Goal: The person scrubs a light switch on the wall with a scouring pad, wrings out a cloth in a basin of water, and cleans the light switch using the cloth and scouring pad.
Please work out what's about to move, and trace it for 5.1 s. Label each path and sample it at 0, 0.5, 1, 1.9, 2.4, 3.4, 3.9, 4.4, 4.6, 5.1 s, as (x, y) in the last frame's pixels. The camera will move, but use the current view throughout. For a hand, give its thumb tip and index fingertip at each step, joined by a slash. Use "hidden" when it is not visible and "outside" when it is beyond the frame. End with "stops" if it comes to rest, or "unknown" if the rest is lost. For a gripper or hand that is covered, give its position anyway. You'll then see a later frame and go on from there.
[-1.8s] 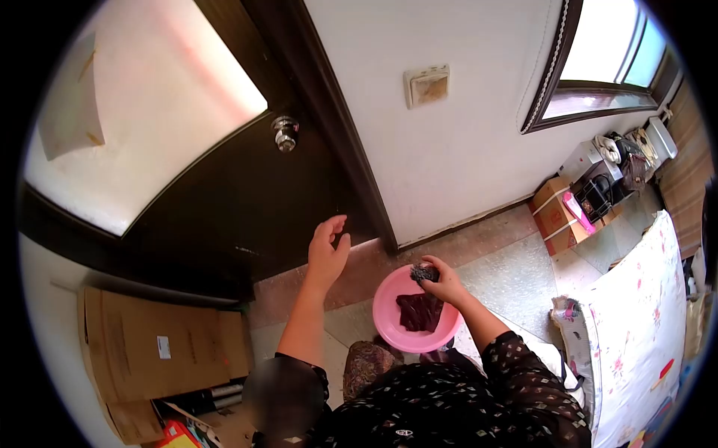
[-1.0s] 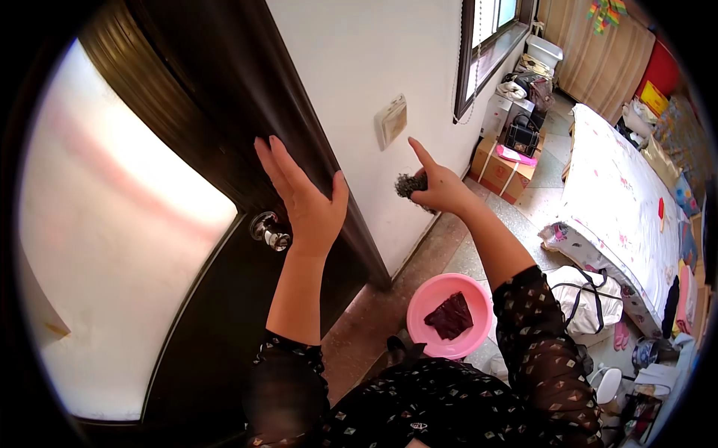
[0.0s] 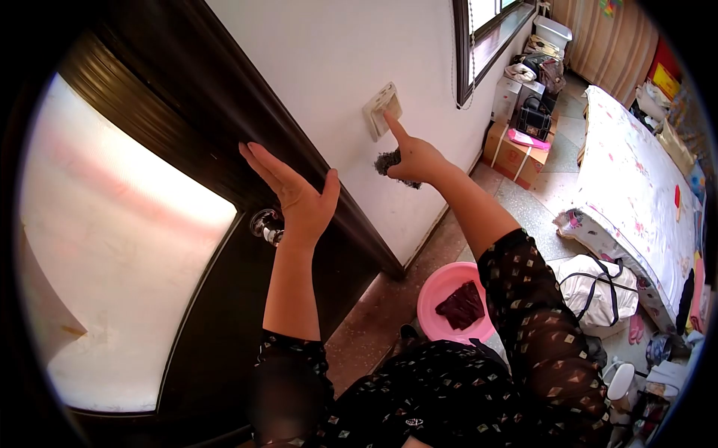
steel wool scouring pad: (392, 165) (436, 245) (444, 202) (398, 106) (387, 97) (374, 107) (388, 99) (373, 112) (399, 93) (389, 117)
left hand: (332, 169)/(251, 144) (331, 165)/(251, 145) (341, 159)/(276, 146) (372, 120)/(365, 143) (372, 124)/(366, 150) stops
right hand: (396, 174)/(391, 113) (435, 253)/(433, 234) (446, 211)/(440, 191) (404, 117)/(398, 96) (401, 105)/(388, 91) (389, 112)/(375, 100) (399, 103)/(388, 90) (387, 116)/(374, 104) (407, 101)/(397, 87) (392, 121)/(391, 108)

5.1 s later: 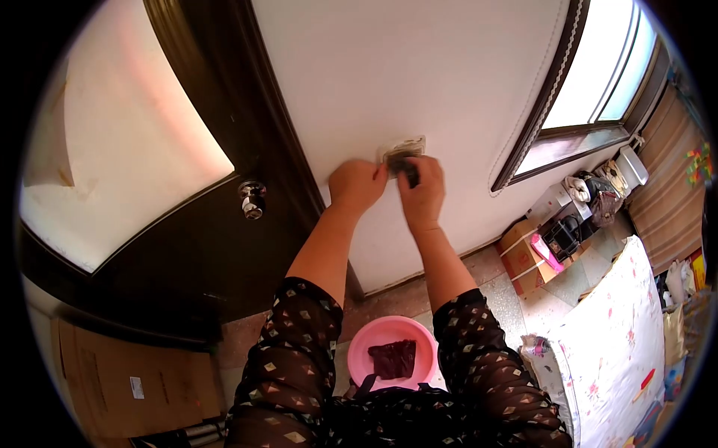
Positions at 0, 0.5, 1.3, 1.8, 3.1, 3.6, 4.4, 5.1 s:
steel wool scouring pad: (403, 168) (423, 160) (401, 159) (420, 156) (421, 168) (407, 167) (431, 318) (415, 357)
left hand: (384, 166)/(371, 188) (385, 164)/(372, 190) (384, 161)/(372, 191) (370, 163)/(351, 179) (328, 108)/(308, 122) (328, 107)/(308, 120) (333, 109)/(314, 121) (322, 105)/(312, 108)
right hand: (404, 173)/(409, 161) (419, 165)/(427, 156) (400, 164)/(411, 155) (418, 160)/(427, 157) (416, 170)/(426, 166) (406, 170)/(416, 165) (430, 312)/(431, 311) (411, 353)/(411, 351)

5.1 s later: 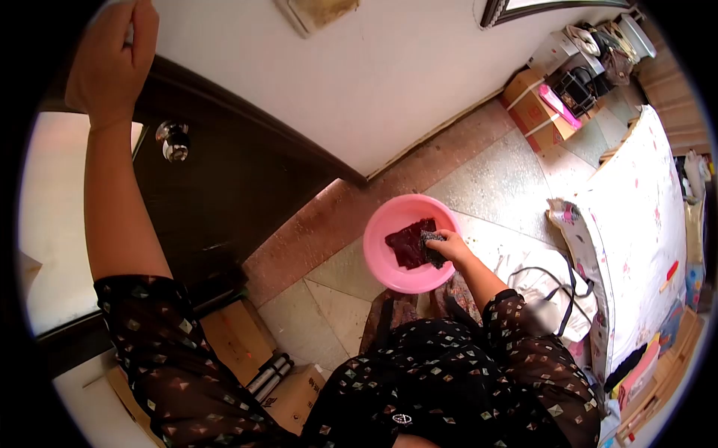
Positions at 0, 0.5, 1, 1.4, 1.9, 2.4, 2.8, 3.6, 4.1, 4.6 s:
steel wool scouring pad: (433, 248) (459, 230) (472, 216) (474, 207) (469, 198) (437, 210) stops
dark maroon cloth: (409, 244) (409, 244) (409, 244) (409, 244) (409, 244) (426, 194) (413, 204) (427, 196) (430, 185) (434, 178)
pink plastic basin: (412, 243) (420, 228) (437, 186) (440, 177) (440, 177) (435, 184) stops
left hand: (147, 1)/(139, 13) (138, 7)/(134, 15) (124, 23)/(121, 27) (119, 27)/(115, 30) (121, 24)/(114, 27) (257, 167)/(250, 153) (364, 252)/(364, 248) (428, 164)/(439, 164) (432, 156)/(447, 158) (437, 156)/(450, 156)
right hand: (427, 243)/(428, 239) (452, 224)/(452, 222) (468, 208)/(466, 208) (471, 196)/(469, 197) (465, 197)/(470, 189) (444, 192)/(452, 184) (428, 189)/(432, 187) (438, 174)/(436, 153) (435, 164)/(437, 152) (438, 153)/(442, 152)

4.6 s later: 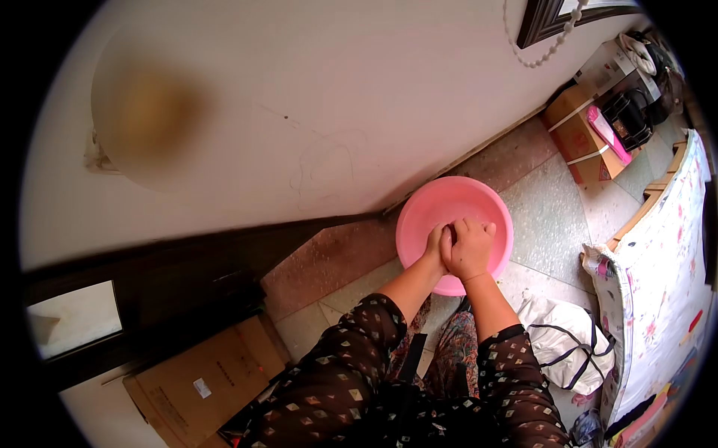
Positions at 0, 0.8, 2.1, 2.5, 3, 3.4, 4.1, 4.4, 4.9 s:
dark maroon cloth: (451, 234) (455, 249) (366, 179) (308, 174) (271, 160) (265, 155) (228, 175) (296, 243) (324, 339)
left hand: (451, 221)/(467, 224) (447, 225)/(453, 234) (315, 335)/(317, 332) (318, 324)/(321, 319) (311, 328)/(314, 321) (318, 336)/(320, 329) (325, 336)/(326, 328) (324, 331)/(326, 323) (277, 322)/(297, 272)
right hand: (447, 231)/(453, 231) (470, 223)/(462, 224) (369, 164)/(373, 152) (303, 148)/(311, 124) (262, 112)/(274, 89) (264, 106)/(271, 79) (196, 157)/(215, 109) (272, 221)/(276, 165) (358, 305)/(314, 267)

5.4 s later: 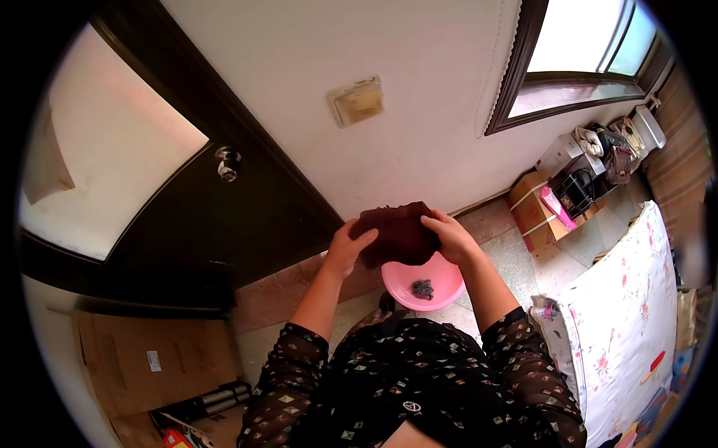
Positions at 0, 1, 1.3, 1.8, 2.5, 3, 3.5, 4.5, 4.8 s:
dark maroon cloth: (396, 234) (390, 240) (402, 240) (397, 198) (385, 162) (372, 154) (364, 213) (361, 257) (350, 267)
left hand: (377, 231)/(375, 219) (370, 245)/(369, 230) (364, 278)/(360, 268) (292, 334)/(295, 331) (302, 325)/(305, 322) (306, 337)/(307, 336) (306, 329)/(310, 327) (390, 256)/(393, 247) (367, 267)/(368, 261)
right hand: (423, 214)/(415, 210) (418, 232)/(407, 226) (411, 220)/(405, 218) (397, 184)/(401, 182) (393, 135)/(399, 142) (388, 126)/(382, 123) (367, 187)/(360, 183) (386, 238)/(374, 240) (375, 259)/(372, 252)

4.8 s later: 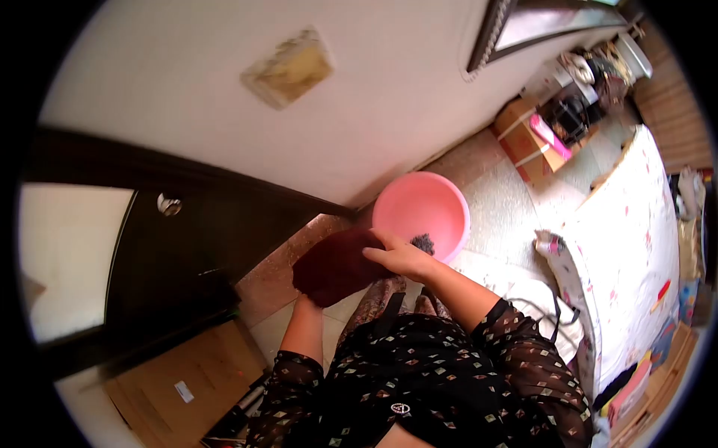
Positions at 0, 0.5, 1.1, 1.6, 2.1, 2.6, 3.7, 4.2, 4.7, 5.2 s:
steel wool scouring pad: (422, 244) (422, 244) (426, 230) (439, 227) (438, 230) (370, 182) (286, 101) (317, 83) (278, 90) (295, 82)
dark maroon cloth: (339, 267) (362, 269) (366, 276) (366, 248) (369, 241) (335, 192) (309, 143) stops
left hand: (357, 264)/(357, 256) (378, 268)/(380, 265) (385, 277)/(389, 274) (382, 250)/(386, 250) (390, 244)/(388, 238) (342, 155)/(364, 150) (356, 132)/(354, 102) (359, 126)/(356, 97) (357, 120)/(352, 94) (356, 116)/(350, 92)
right hand: (365, 250)/(359, 240) (428, 260)/(429, 256) (427, 237)/(434, 229) (452, 220)/(436, 222) (437, 227)/(437, 226) (374, 186)/(373, 170) (309, 124)/(286, 92) (329, 94)/(323, 72) (291, 100)/(291, 78) (298, 89)/(307, 70)

